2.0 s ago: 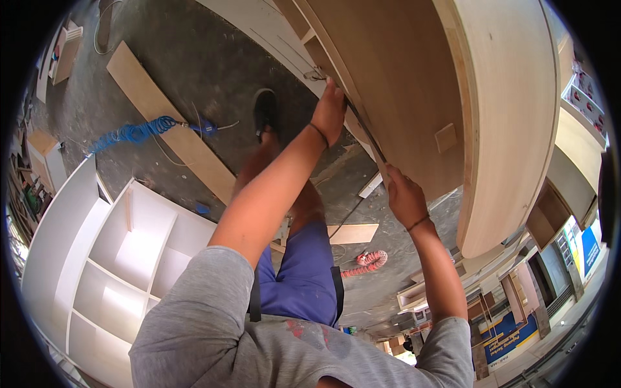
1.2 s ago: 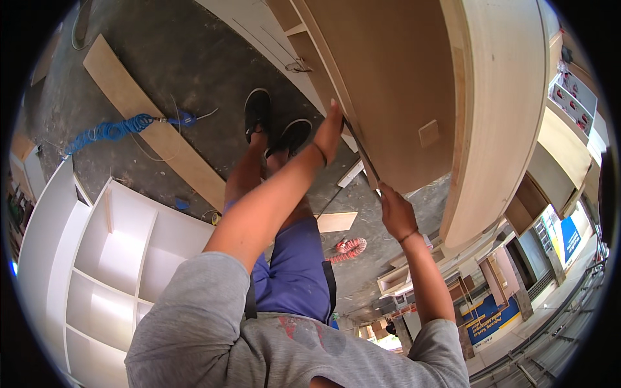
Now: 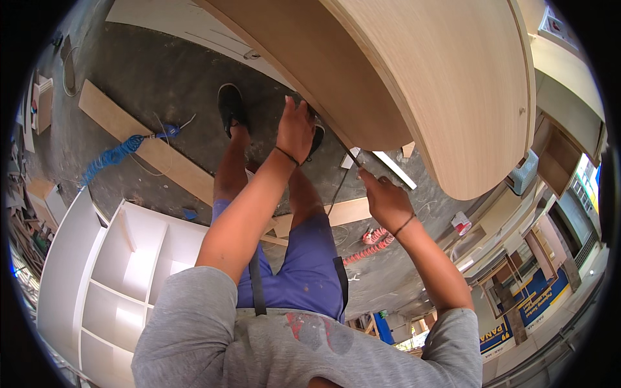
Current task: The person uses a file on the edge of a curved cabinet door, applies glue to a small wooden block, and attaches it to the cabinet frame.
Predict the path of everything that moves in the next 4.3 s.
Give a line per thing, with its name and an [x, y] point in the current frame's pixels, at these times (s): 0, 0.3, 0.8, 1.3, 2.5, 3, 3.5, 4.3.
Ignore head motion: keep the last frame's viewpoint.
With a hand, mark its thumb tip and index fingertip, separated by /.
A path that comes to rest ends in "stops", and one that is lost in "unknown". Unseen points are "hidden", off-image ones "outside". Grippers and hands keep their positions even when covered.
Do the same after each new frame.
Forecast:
long metal file with green handle: [337, 139] [333, 131] [332, 134] [335, 137] [343, 127] [343, 127] [344, 132] [351, 133]
left hand: [290, 98]/[317, 98] [288, 87]/[311, 86] [288, 90]/[311, 93] [291, 94]/[317, 93] [315, 98]/[314, 90] [315, 100]/[317, 94] unknown
right hand: [370, 189]/[363, 170] [359, 173]/[353, 155] [360, 175]/[353, 156] [360, 184]/[353, 162] [385, 176]/[375, 155] [378, 173]/[368, 154] [385, 177]/[374, 157] [388, 178]/[378, 160]

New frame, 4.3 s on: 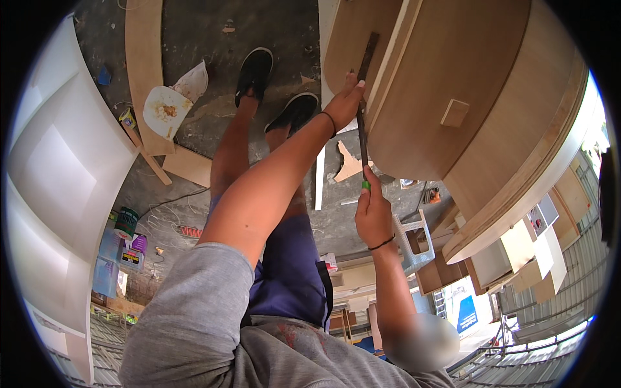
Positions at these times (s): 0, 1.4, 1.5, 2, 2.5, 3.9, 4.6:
long metal file with green handle: [361, 124] [400, 148] [401, 150] [412, 169] [429, 139] [445, 120] [441, 109]
left hand: [363, 83]/[352, 76] [341, 136]/[341, 127] [341, 135]/[340, 127] [313, 121]/[314, 119] [284, 90]/[282, 85] [308, 82]/[308, 81] [307, 147]/[309, 157]
right hand: [365, 193]/[368, 169] [399, 223]/[402, 199] [400, 225]/[403, 202] [378, 237]/[396, 216] [405, 187]/[418, 178] [427, 160]/[434, 155] [428, 158]/[435, 155]

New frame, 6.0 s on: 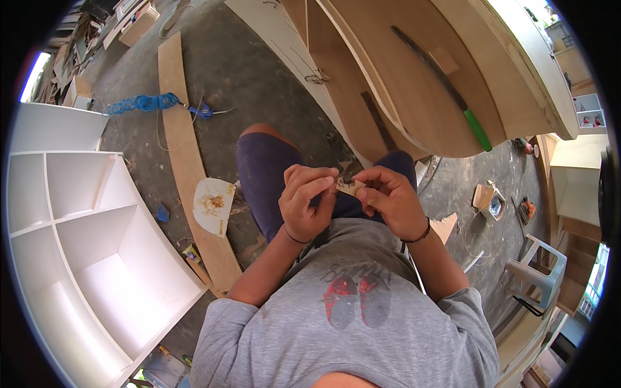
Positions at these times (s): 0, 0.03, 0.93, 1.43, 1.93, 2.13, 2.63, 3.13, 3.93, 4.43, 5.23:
small rectangular plywood piece: [348, 187] [349, 186] [370, 176] [378, 170] [377, 164] [377, 163] [385, 160] [379, 174] [383, 178] [382, 176] [380, 162]
left hand: [329, 182]/[330, 179] [328, 181]/[329, 177] [355, 184]/[355, 177] [365, 180]/[365, 174] [369, 181]/[367, 176] [369, 182]/[367, 177] [363, 179]/[365, 171] [364, 175]/[364, 165] [365, 173]/[366, 167] [374, 180]/[373, 171] [369, 168]/[371, 167]
right hand: [360, 192]/[353, 180] [361, 192]/[355, 179] [393, 175]/[384, 163] [382, 177]/[376, 172] [382, 169]/[380, 161] [382, 169]/[382, 157] [389, 167]/[391, 157] [393, 173]/[397, 166] [392, 182]/[395, 178] [391, 173]/[390, 167] [389, 166]/[388, 159]

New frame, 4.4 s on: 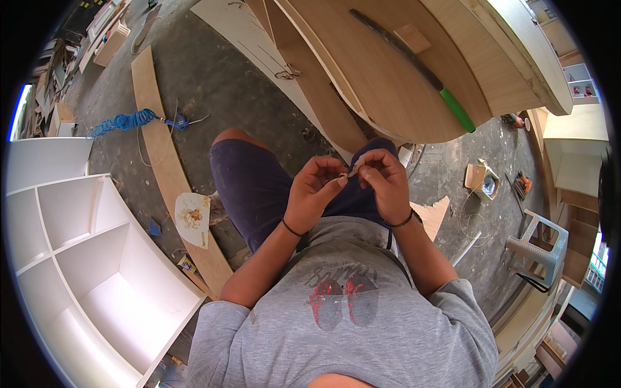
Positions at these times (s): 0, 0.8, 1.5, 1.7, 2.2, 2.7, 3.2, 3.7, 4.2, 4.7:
small rectangular plywood piece: [352, 173] [351, 157] [356, 128] [355, 126] [352, 128] [356, 129] [359, 122] stops
left hand: [343, 178]/[342, 168] [339, 165]/[341, 163] [348, 134]/[349, 137] [351, 137]/[350, 139] [356, 143]/[359, 141] [350, 130]/[350, 131] [353, 125]/[354, 125] [353, 121]/[352, 121] stops
right hand: [363, 168]/[361, 161] [360, 161]/[360, 152] [365, 135]/[369, 129] [364, 138]/[365, 130] [364, 140]/[359, 129] [369, 137]/[371, 132] [399, 137]/[403, 132] stops

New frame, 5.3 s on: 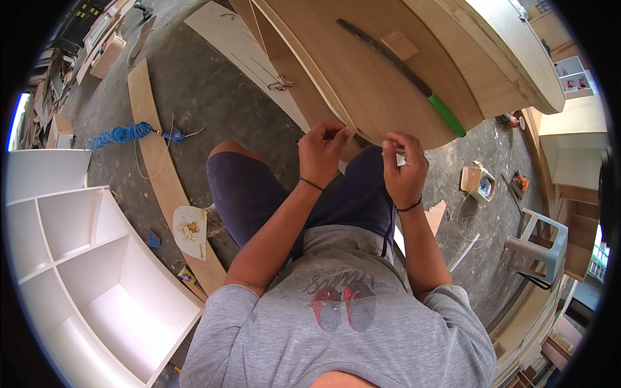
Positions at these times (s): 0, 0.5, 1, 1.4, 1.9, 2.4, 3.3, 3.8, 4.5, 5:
small rectangular plywood piece: [348, 131] [350, 131] [328, 159] [311, 156] [325, 137] [334, 122] [361, 128] [355, 126] [361, 140] [362, 138]
left hand: [345, 131]/[342, 131] [346, 129]/[342, 132] [323, 156]/[328, 152] [302, 158]/[307, 151] [315, 138]/[329, 133] [327, 122]/[338, 118] [350, 121]/[355, 116] [348, 120]/[353, 119] [350, 127]/[361, 128] [352, 133]/[359, 128]
right hand: [386, 144]/[392, 137] [387, 144]/[392, 137] [385, 145]/[391, 139] [380, 136]/[384, 125] [369, 146]/[371, 135] [348, 149]/[351, 130] [375, 147]/[373, 143] [372, 138]/[373, 133] [359, 163]/[361, 158] [358, 169]/[363, 161]

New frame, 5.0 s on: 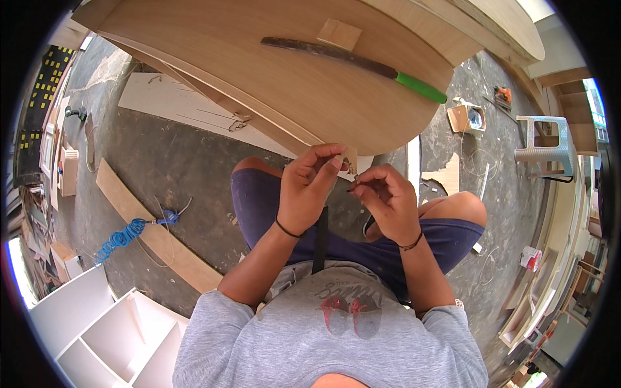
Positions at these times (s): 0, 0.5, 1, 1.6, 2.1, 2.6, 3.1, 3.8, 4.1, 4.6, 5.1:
small rectangular plywood piece: [349, 161] [282, 114] [263, 58] [282, 48] [279, 43] [286, 45] [285, 48] [283, 46] stops
left hand: [338, 162]/[342, 150] [270, 107]/[276, 98] [252, 49]/[255, 45] [266, 38]/[272, 38] [270, 46]/[268, 38] [277, 50]/[275, 44] [279, 52]/[276, 46] [277, 48]/[273, 43] stops
right hand: [359, 189]/[361, 180] [363, 161]/[363, 157] [351, 194]/[346, 191] [348, 190]/[346, 190] [328, 185]/[327, 185] [317, 180]/[327, 180] [319, 183]/[323, 182] [345, 191]/[340, 175] [347, 194]/[343, 173] [361, 189]/[349, 166] [358, 188]/[359, 180]

